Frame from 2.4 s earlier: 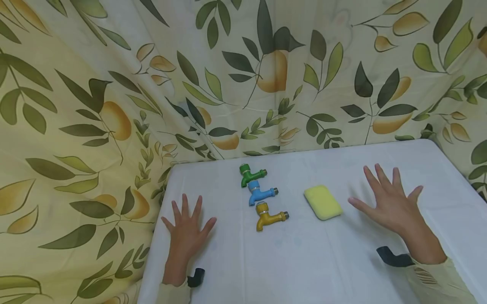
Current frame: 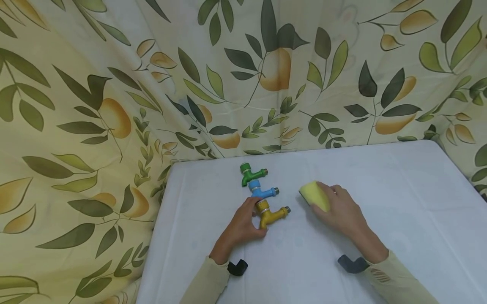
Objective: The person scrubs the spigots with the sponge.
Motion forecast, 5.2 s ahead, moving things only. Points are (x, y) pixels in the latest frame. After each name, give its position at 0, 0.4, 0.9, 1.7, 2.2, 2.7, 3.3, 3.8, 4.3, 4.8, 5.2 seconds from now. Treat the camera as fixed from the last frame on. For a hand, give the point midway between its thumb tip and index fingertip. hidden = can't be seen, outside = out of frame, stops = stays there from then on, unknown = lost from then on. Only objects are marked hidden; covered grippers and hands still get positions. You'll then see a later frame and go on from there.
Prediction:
yellow spigot: (271, 215) (271, 210) (276, 204) (276, 208) (279, 207) (278, 213) stops
yellow sponge: (315, 197) (313, 194) (301, 193) (292, 201) (295, 197) (288, 202) (288, 203) (289, 203) (291, 203) (291, 205) (292, 201)
left hand: (273, 213) (273, 209) (279, 204) (284, 205) stops
right hand: (324, 193) (320, 191) (308, 192) (300, 201) (300, 201) (297, 202) (296, 203) stops

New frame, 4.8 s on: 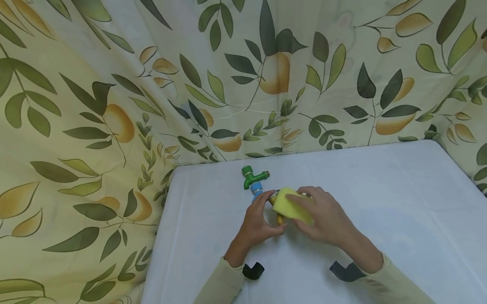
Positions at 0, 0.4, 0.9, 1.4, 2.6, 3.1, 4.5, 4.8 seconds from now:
yellow spigot: (280, 216) (281, 214) (281, 217) (281, 220) (283, 219) (273, 208) (276, 215) (277, 213)
right hand: (298, 208) (299, 207) (299, 208) (299, 208) (301, 207) (299, 218) (299, 210) (300, 208)

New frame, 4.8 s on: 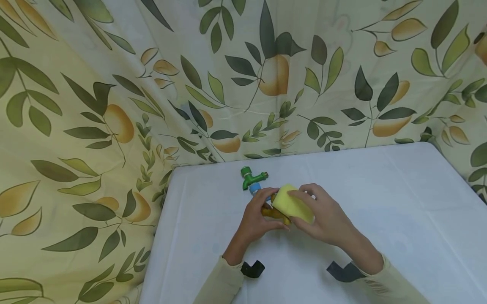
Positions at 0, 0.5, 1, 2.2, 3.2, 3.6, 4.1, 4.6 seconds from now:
yellow spigot: (275, 214) (274, 213) (275, 214) (281, 214) (274, 193) (279, 211) (281, 213) (281, 215)
yellow sponge: (293, 203) (293, 203) (291, 205) (295, 201) (289, 213) (295, 201) stops
left hand: (293, 206) (290, 203) (291, 202) (287, 206) (281, 203) (282, 203) stops

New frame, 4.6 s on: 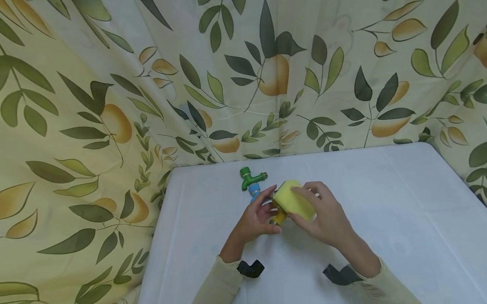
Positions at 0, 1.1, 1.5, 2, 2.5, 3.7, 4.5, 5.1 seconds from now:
yellow spigot: (281, 215) (278, 215) (278, 214) (277, 214) (276, 213) (272, 203) (274, 199) (271, 195)
left hand: (286, 205) (290, 211) (294, 214) (296, 216) (296, 215) (285, 204) (284, 202) (277, 201)
right hand: (300, 204) (300, 201) (300, 200) (301, 200) (300, 200) (303, 196) (304, 194) (307, 193)

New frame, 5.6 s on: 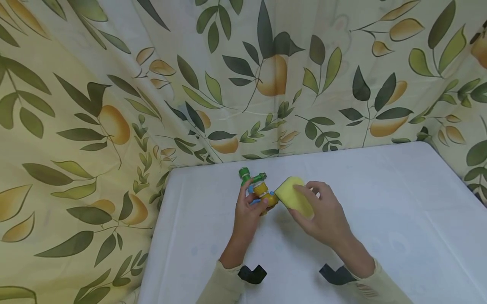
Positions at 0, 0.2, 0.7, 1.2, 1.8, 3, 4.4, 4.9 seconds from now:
left hand: (271, 190) (272, 193) (271, 195) (272, 195) (271, 195) (273, 193) (285, 200) (283, 201)

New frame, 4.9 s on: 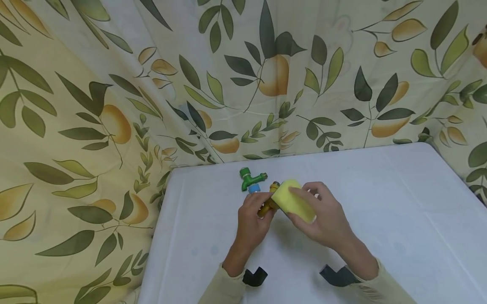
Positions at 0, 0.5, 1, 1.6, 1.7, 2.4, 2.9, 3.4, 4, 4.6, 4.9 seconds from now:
yellow spigot: (270, 203) (272, 199) (274, 198) (283, 208) (285, 213) (276, 203) (272, 201) (272, 212) (272, 220) stops
yellow sponge: (294, 201) (294, 203) (302, 193) (301, 193) (298, 197) (310, 188) (309, 191) (316, 195) (317, 197) stops
left hand: (284, 201) (283, 198) (282, 199) (290, 211) (290, 212) (281, 207) (276, 203) (276, 204) (276, 210) (273, 209) (267, 204)
right hand: (300, 201) (302, 203) (306, 195) (305, 195) (304, 196) (313, 186) (313, 189) (320, 190) (322, 192) stops

